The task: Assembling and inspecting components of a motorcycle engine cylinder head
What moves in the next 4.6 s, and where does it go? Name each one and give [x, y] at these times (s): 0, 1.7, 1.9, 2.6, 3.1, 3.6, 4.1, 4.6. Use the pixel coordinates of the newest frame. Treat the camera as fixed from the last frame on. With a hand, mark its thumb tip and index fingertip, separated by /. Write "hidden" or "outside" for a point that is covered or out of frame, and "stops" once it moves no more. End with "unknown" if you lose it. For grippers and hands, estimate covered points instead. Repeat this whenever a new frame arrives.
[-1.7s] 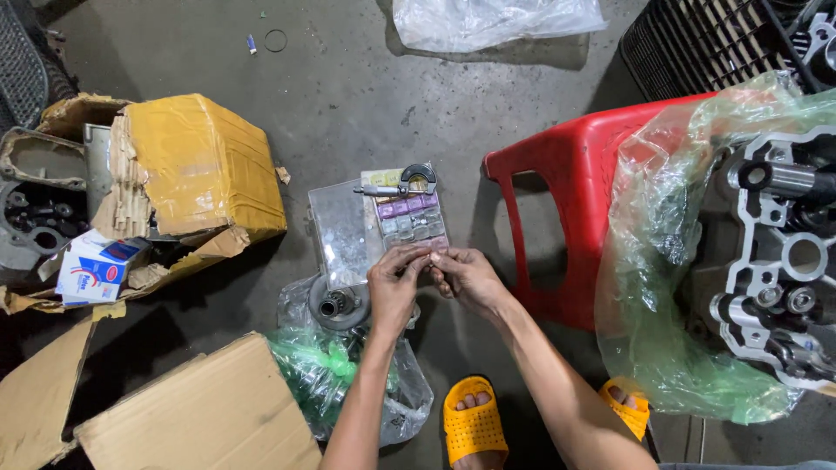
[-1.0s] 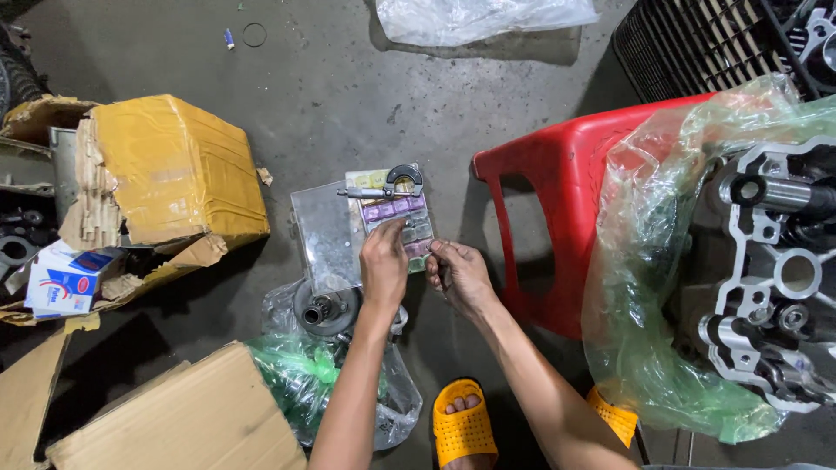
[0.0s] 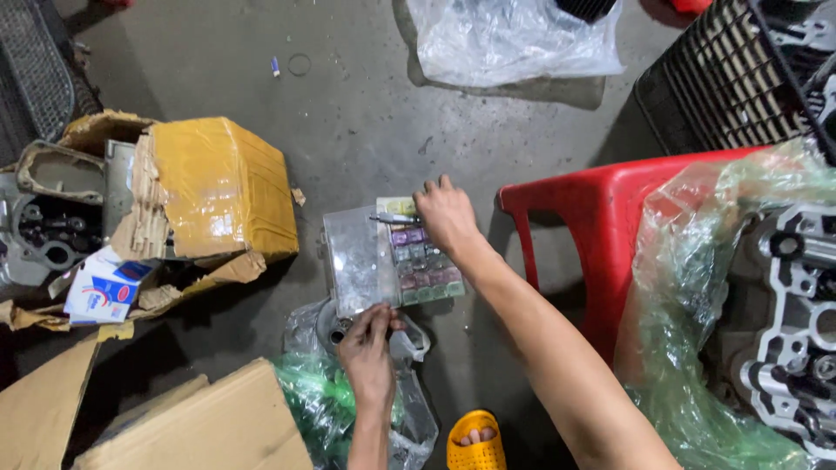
micrometer: [408, 219] [473, 293] [438, 371] [428, 392] [431, 366] [435, 362] [409, 333] [395, 231]
left hand: [385, 313]/[388, 303] [410, 340]/[425, 326] [413, 400]/[420, 369] [423, 409]/[419, 386] [429, 414]/[426, 390] [431, 412]/[427, 383] [437, 379]/[440, 364] [375, 359]/[390, 349]
right hand: [426, 207]/[426, 201] [483, 297]/[468, 281] [481, 321]/[413, 315] [451, 368]/[399, 338] [435, 334]/[409, 331] [437, 331]/[408, 341] [405, 341]/[403, 329] [400, 243]/[395, 218]

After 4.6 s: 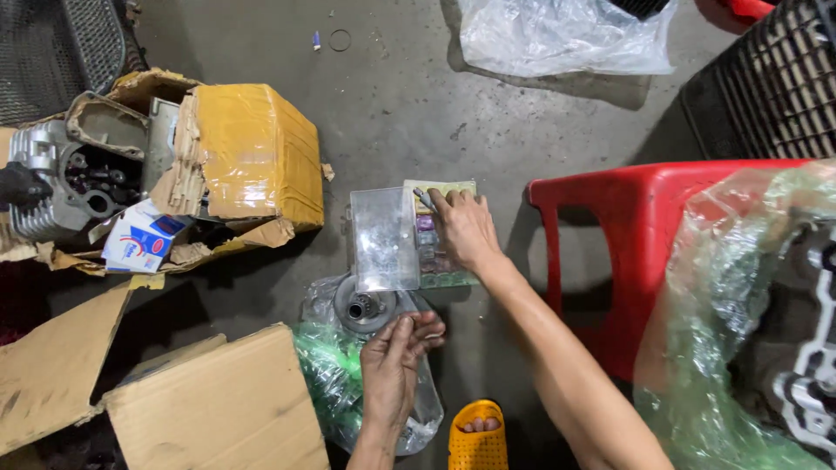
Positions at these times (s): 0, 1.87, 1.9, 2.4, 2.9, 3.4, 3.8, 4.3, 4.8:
micrometer: [432, 205] [475, 204] stops
right hand: [437, 216]/[434, 191] outside outside outside outside outside outside outside outside

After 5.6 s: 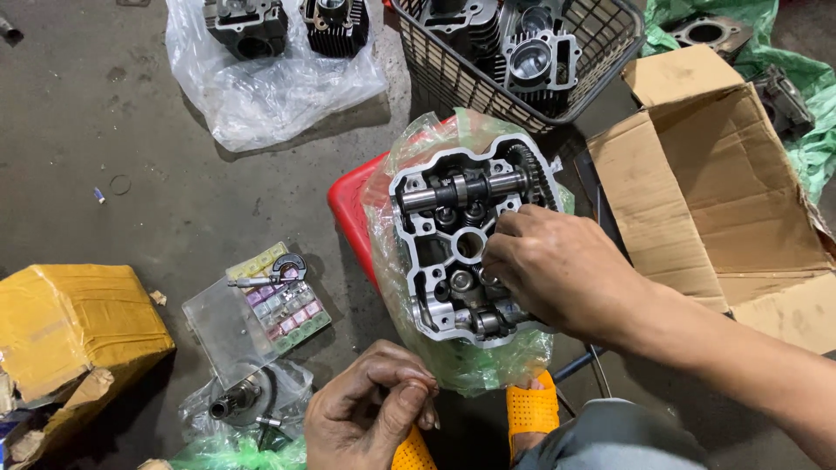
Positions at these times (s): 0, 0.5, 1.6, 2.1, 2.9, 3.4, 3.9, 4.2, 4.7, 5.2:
long thin metal magnetic pickup rod: [600, 369] [600, 369] [600, 369] [591, 384] [688, 375] [683, 404] [699, 416] [680, 414] [603, 357] [517, 416]
small round metal valve shim: hidden hidden hidden hidden hidden [488, 334] [511, 335] hidden hidden hidden
right hand: [490, 263]/[508, 264] [488, 262]/[501, 265] [662, 278]/[657, 293] [603, 405]/[606, 402] [598, 362]/[542, 307] [623, 407]/[578, 375] [616, 413]/[591, 383] [633, 417]/[599, 378] [600, 337]/[593, 320] [594, 348]/[530, 343]

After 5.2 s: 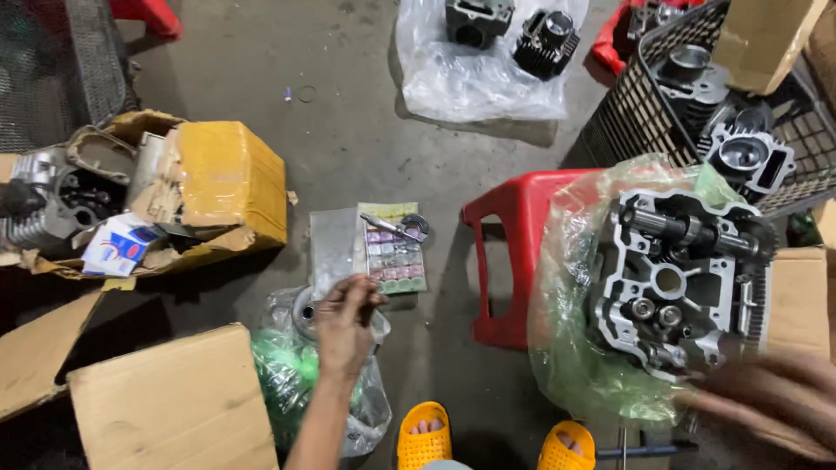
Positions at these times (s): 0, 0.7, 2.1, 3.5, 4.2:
micrometer: [400, 228] [402, 220] [340, 319] [364, 311] [367, 309]
left hand: [362, 287]/[362, 279] [367, 407]/[366, 396] [346, 358]/[339, 317] [364, 357]/[363, 337] [389, 358]/[393, 351]
right hand: [731, 423]/[679, 389] [415, 212]/[414, 205] [349, 302]/[327, 281] [361, 277]/[342, 289] [357, 318]/[361, 306]

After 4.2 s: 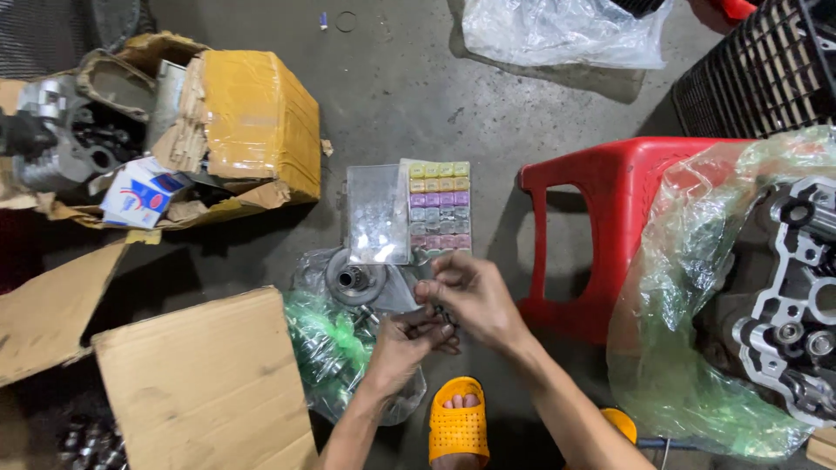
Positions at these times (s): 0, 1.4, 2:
micrometer: [431, 281] [436, 186] [457, 176]
left hand: [446, 333]/[449, 325] [441, 309]/[444, 296] [446, 237]/[448, 237]
right hand: [424, 291]/[428, 277] [440, 189]/[430, 171] [462, 249]/[456, 232]

